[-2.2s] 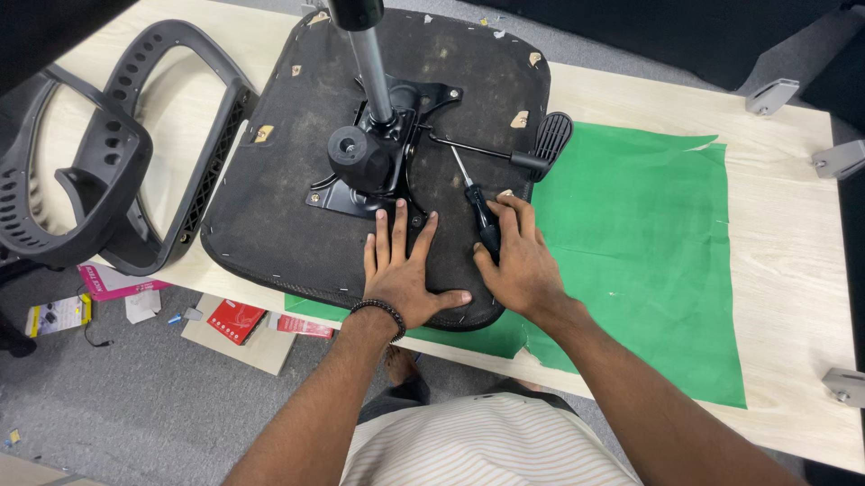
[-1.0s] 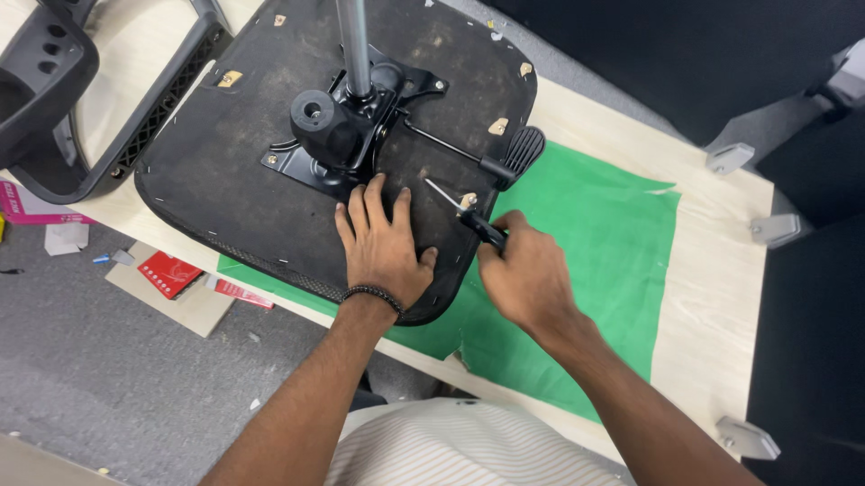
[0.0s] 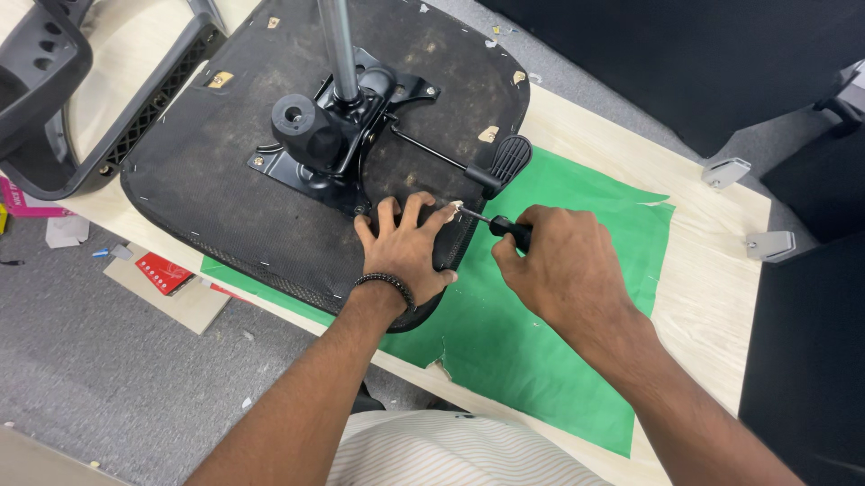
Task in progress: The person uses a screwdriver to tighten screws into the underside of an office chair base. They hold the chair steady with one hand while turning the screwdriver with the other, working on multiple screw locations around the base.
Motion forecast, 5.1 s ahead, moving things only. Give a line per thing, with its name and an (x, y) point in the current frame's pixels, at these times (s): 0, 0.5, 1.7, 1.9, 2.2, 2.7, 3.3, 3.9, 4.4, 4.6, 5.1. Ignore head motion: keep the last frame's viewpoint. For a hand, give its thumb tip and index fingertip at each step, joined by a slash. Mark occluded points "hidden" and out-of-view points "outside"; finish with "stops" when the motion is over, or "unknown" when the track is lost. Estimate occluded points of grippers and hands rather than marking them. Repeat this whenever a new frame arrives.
black-handled screwdriver: (504, 227) (493, 213) (488, 216) (492, 217) (498, 207) (493, 201) (495, 198) (493, 196) (494, 193) (493, 198) (491, 204)
left hand: (449, 282)/(453, 209) (446, 289)/(454, 213) (443, 288)/(460, 214) (444, 287)/(459, 211) (444, 286)/(457, 213) (457, 231)/(461, 201) (456, 216)/(457, 206) stops
right hand: (511, 243)/(527, 242) (512, 229)/(505, 205) (499, 225)/(533, 266) (506, 232)/(532, 259) (523, 232)/(500, 202) (494, 208)/(512, 228) (485, 219)/(502, 196) (502, 212)/(499, 203) (484, 186)/(512, 217) (498, 209)/(493, 198) (507, 204)/(539, 230)

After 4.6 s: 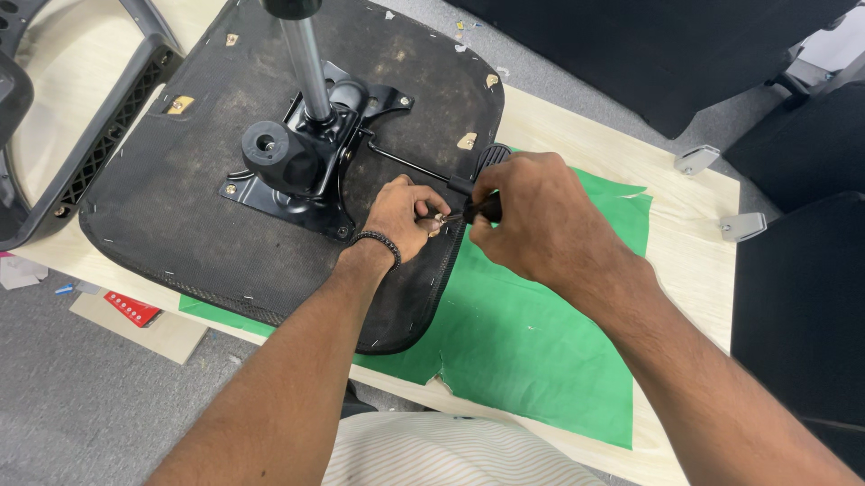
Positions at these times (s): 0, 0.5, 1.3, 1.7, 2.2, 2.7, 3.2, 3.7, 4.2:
black-handled screwdriver: (481, 208) (479, 213) (470, 231) (459, 245) (459, 227) (472, 224) (467, 214) (489, 208) (487, 194)
left hand: (435, 227)/(445, 215) (437, 224)/(444, 218) (439, 224)/(438, 221) (437, 225)/(437, 218) (437, 226)/(445, 218) (435, 230)/(444, 218) (436, 230)/(441, 218) (436, 242)/(452, 218) (435, 268)/(439, 205)
right hand: (488, 219)/(481, 207) (495, 213)/(530, 237) (474, 242)/(504, 256) (470, 259)/(461, 232) (455, 234)/(495, 268) (482, 238)/(492, 239) (497, 232)/(474, 211) (493, 212)/(491, 200) (505, 198)/(502, 190)

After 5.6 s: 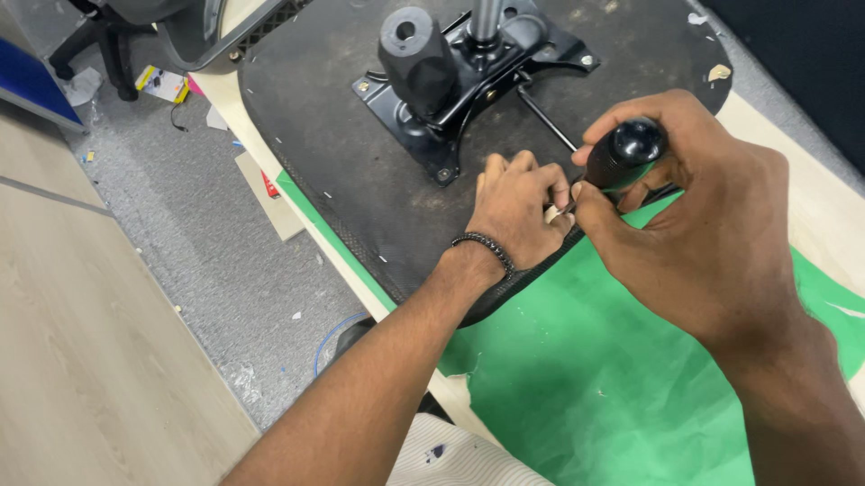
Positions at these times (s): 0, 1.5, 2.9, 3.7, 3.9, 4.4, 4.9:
black-handled screwdriver: (615, 162) (651, 180) (610, 168) (617, 148) (622, 149) (617, 186) (601, 178)
left hand: (564, 223)/(556, 210) (553, 218)/(559, 210) (569, 225)/(553, 214) (567, 225)/(555, 213) (563, 223)/(561, 211) (558, 221)/(541, 219) (563, 217)/(550, 208)
right hand: (586, 193)/(604, 140) (640, 209)/(648, 164) (606, 179)/(651, 125) (610, 165)/(648, 107) (635, 164)/(639, 115) (601, 221)/(623, 167) (577, 207)/(595, 171)

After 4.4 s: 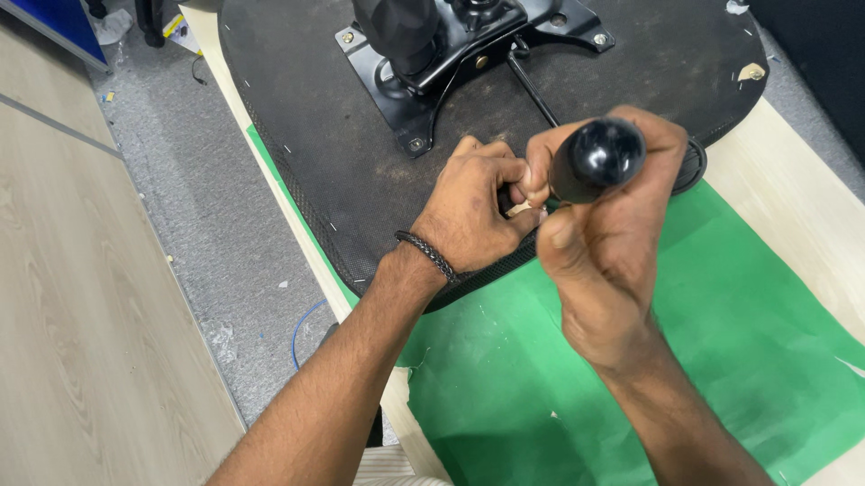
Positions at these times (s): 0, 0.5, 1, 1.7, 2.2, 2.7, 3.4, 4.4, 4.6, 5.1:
black-handled screwdriver: (584, 165) (575, 157) (609, 153) (534, 131) (517, 136) (519, 138) (516, 151) (524, 107) (536, 99) (515, 113)
left hand: (538, 217)/(517, 212) (543, 212)/(529, 199) (537, 209)/(522, 200) (533, 203)/(535, 178) (541, 202)/(536, 181) (528, 204)/(537, 197) (550, 203)/(542, 176) (544, 203)/(529, 194) (550, 205)/(519, 196) (552, 211)/(532, 189)
right hand: (554, 207)/(599, 142) (539, 191)/(570, 149) (544, 180)/(615, 133) (507, 188)/(560, 141) (532, 176)/(508, 165) (507, 183)/(529, 147) (521, 193)/(539, 154) (520, 172)/(533, 144) (535, 169)/(524, 152) (528, 179)/(541, 150)

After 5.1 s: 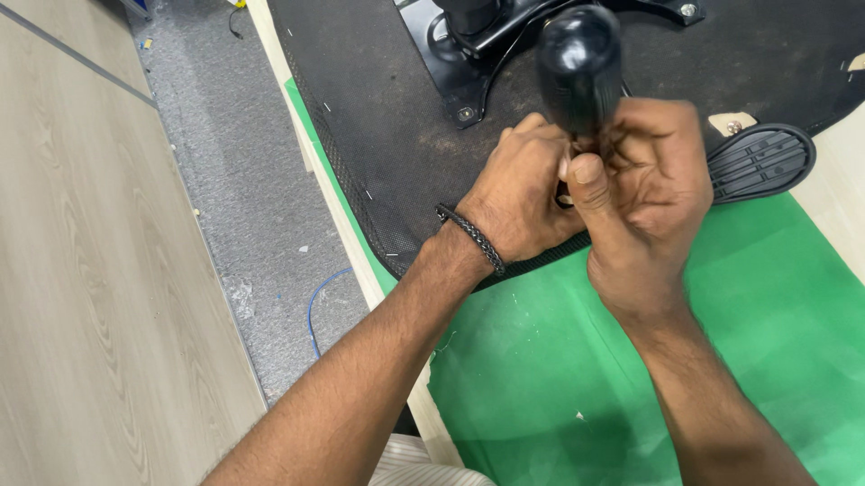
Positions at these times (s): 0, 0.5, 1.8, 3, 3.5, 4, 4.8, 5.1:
black-handled screwdriver: (581, 84) (625, 65) (650, 48) (668, 53) (670, 54) (679, 45) (691, 38) (699, 35)
left hand: (594, 203)/(576, 177) (596, 207)/(565, 194) (597, 196)/(581, 174) (587, 203)/(576, 182) (594, 196)/(579, 170) (603, 195)/(586, 160) (601, 181)/(585, 168) (596, 214)/(590, 187)
right hand: (586, 160)/(602, 130) (600, 150)/(599, 123) (653, 112)/(616, 125) (678, 106)/(633, 118) (678, 106)/(631, 129) (689, 100)/(637, 118) (697, 96)/(653, 110) (704, 94)/(651, 112)

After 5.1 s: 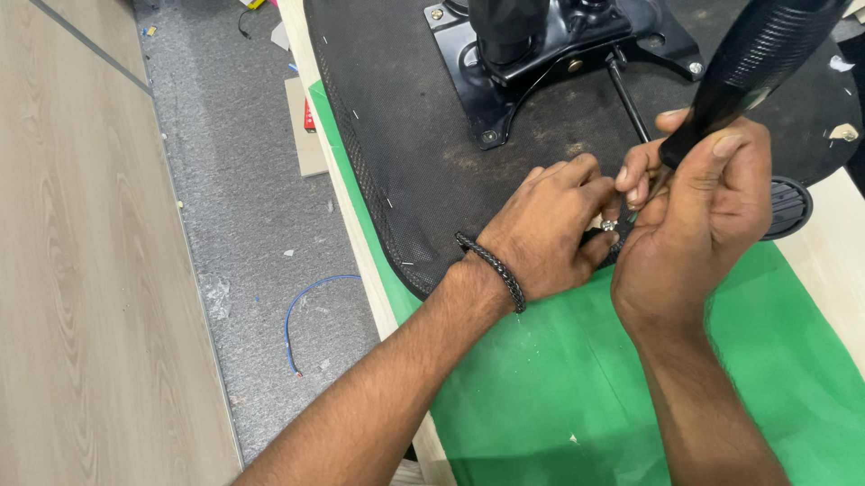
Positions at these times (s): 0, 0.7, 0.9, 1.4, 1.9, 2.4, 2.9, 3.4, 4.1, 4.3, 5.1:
black-handled screwdriver: (723, 92) (733, 93) (732, 95) (732, 94) (653, 102) (546, 139) (578, 88) (699, 118) (663, 279) (639, 274) (580, 268)
small silver screw: (608, 225) (608, 221) (616, 221) (609, 224) hidden hidden hidden hidden (677, 215) stops
left hand: (606, 244)/(602, 218) (607, 240)/(615, 188) (622, 232)/(615, 192) (604, 245)/(614, 195) (624, 223)/(611, 195) (585, 190)/(575, 176) (570, 179)/(596, 166) (581, 238)/(622, 199) (641, 223)/(671, 187) (670, 197)/(663, 170) (592, 193)/(644, 162)
right hand: (725, 143)/(672, 155) (740, 145)/(678, 154) (741, 149)/(677, 163) (741, 149)/(673, 161) (644, 162)/(641, 150) (527, 166)/(564, 135) (556, 131)/(591, 86) (643, 128)/(657, 108) (610, 236)/(640, 207) (590, 239)/(627, 203) (547, 245)/(581, 215)

